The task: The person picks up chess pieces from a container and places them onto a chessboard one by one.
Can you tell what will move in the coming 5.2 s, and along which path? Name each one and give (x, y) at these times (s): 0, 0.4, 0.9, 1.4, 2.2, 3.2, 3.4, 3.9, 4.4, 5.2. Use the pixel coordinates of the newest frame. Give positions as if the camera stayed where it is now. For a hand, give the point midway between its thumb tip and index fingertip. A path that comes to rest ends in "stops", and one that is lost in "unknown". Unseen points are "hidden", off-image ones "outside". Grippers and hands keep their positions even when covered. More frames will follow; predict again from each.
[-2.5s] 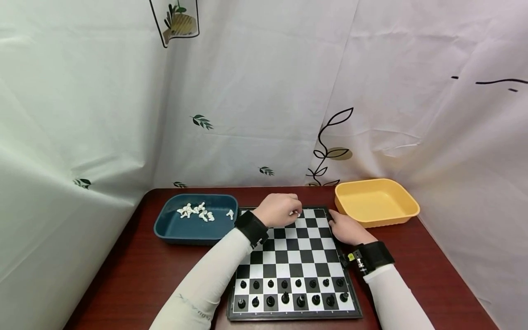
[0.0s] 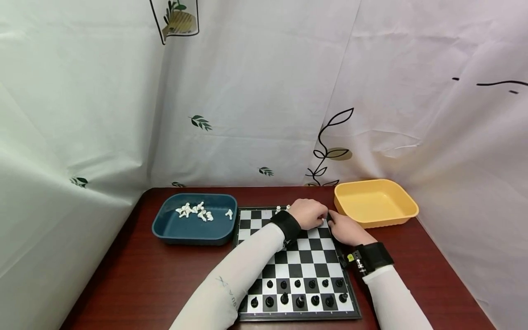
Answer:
left hand: (325, 222) (325, 221) (316, 210) (297, 199) (256, 188) (215, 196) (211, 197) (205, 201) (203, 206) (202, 210)

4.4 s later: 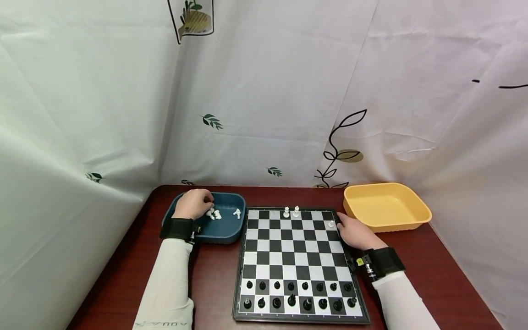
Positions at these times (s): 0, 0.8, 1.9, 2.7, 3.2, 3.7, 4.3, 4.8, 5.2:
white rook: hidden hidden (214, 202) (225, 197) (237, 195) (254, 195) (282, 196) (299, 201) (310, 205)
left hand: (212, 204) (211, 208) (214, 200) (225, 195) (237, 194) (256, 194) (284, 194) (303, 199) (314, 205)

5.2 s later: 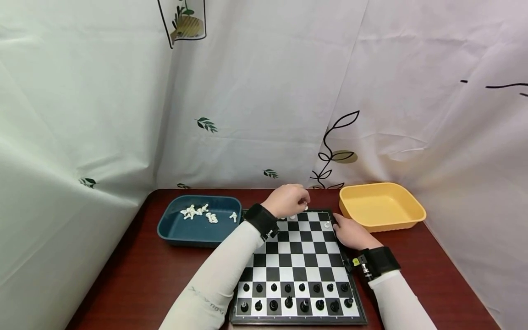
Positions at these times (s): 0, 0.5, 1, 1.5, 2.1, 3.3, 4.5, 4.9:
white rook: (305, 206) (316, 212) (321, 213) stops
left hand: (310, 206) (321, 212) (327, 216) (328, 214) (330, 214) (288, 193) (222, 188) (215, 197)

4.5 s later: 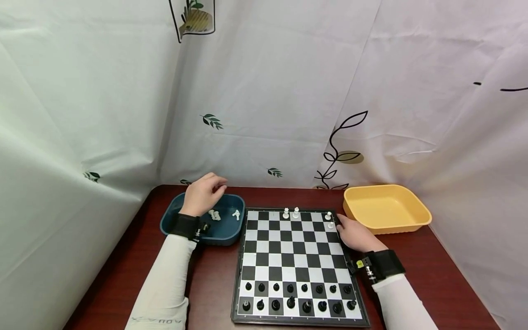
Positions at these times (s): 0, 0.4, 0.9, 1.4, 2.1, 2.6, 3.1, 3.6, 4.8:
left hand: (226, 186) (219, 194) (214, 201) (210, 205) (205, 212) (207, 212) (205, 213) (208, 213) (207, 204)

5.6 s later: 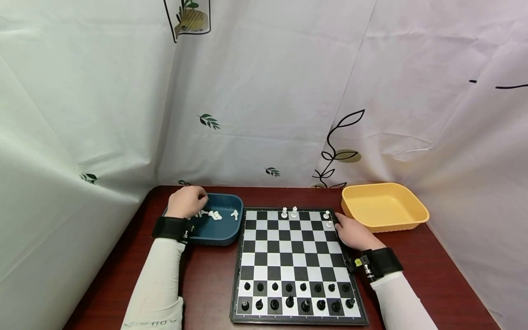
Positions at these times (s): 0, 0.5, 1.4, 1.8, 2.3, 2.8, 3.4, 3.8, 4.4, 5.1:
white pawn: hidden hidden (236, 190) (261, 191) (286, 199) (301, 206) (314, 215) (318, 219) (318, 223) (318, 224)
left hand: (205, 198) (207, 193) (238, 191) (264, 193) (290, 202) (306, 211) (318, 218) (322, 222) stops

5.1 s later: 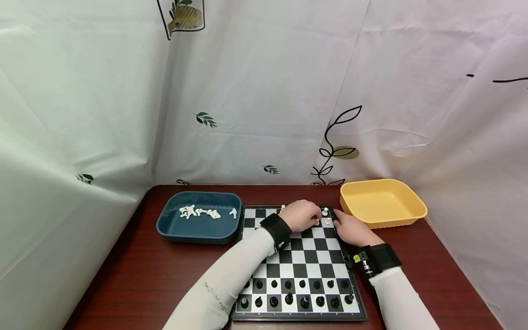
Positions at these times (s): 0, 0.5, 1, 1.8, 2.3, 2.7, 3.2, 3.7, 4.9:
left hand: (323, 222) (322, 216) (295, 202) (253, 192) (234, 195) (225, 199) (225, 207) (230, 212) (228, 212)

